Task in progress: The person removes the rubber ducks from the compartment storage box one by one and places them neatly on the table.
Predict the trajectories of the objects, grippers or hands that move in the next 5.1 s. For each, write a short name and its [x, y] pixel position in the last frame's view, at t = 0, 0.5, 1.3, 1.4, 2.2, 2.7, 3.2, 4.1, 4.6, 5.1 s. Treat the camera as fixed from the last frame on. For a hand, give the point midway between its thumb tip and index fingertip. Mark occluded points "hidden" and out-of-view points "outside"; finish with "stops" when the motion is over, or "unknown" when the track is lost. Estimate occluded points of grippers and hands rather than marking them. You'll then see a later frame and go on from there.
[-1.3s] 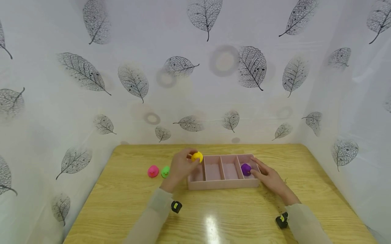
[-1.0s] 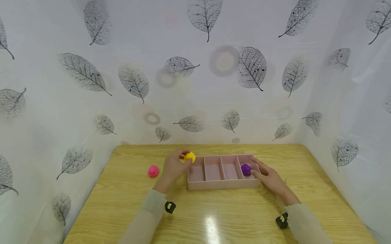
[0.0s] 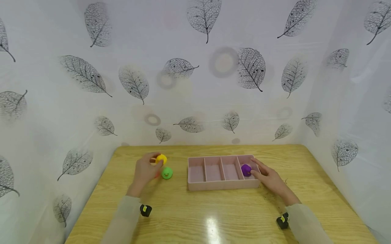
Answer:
yellow rubber duck: [161, 160] [149, 162] [142, 167] [141, 168] stops
left hand: [161, 158] [148, 160] [141, 166] [140, 167] [139, 169] [140, 170] [143, 161] [197, 153] [222, 157] [238, 162]

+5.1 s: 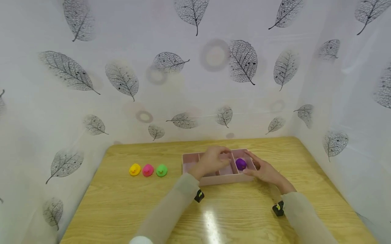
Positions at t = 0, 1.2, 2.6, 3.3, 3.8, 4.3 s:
purple rubber duck: [241, 164] [241, 164] [242, 164] [242, 162] [239, 156] [231, 153]
left hand: [231, 157] [243, 162] [243, 164] [245, 162] [241, 157] [233, 154]

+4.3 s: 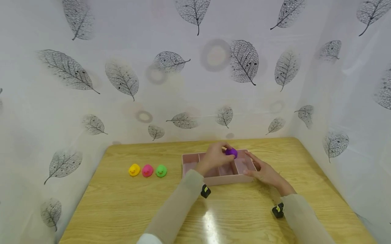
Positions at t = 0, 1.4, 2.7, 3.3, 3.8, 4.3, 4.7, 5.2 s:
purple rubber duck: [232, 153] [192, 145] [145, 149] [131, 153] [123, 158] [122, 163] [122, 167] [122, 170]
left hand: [234, 154] [192, 144] [143, 147] [129, 151] [121, 156] [120, 160] [120, 164] [120, 168]

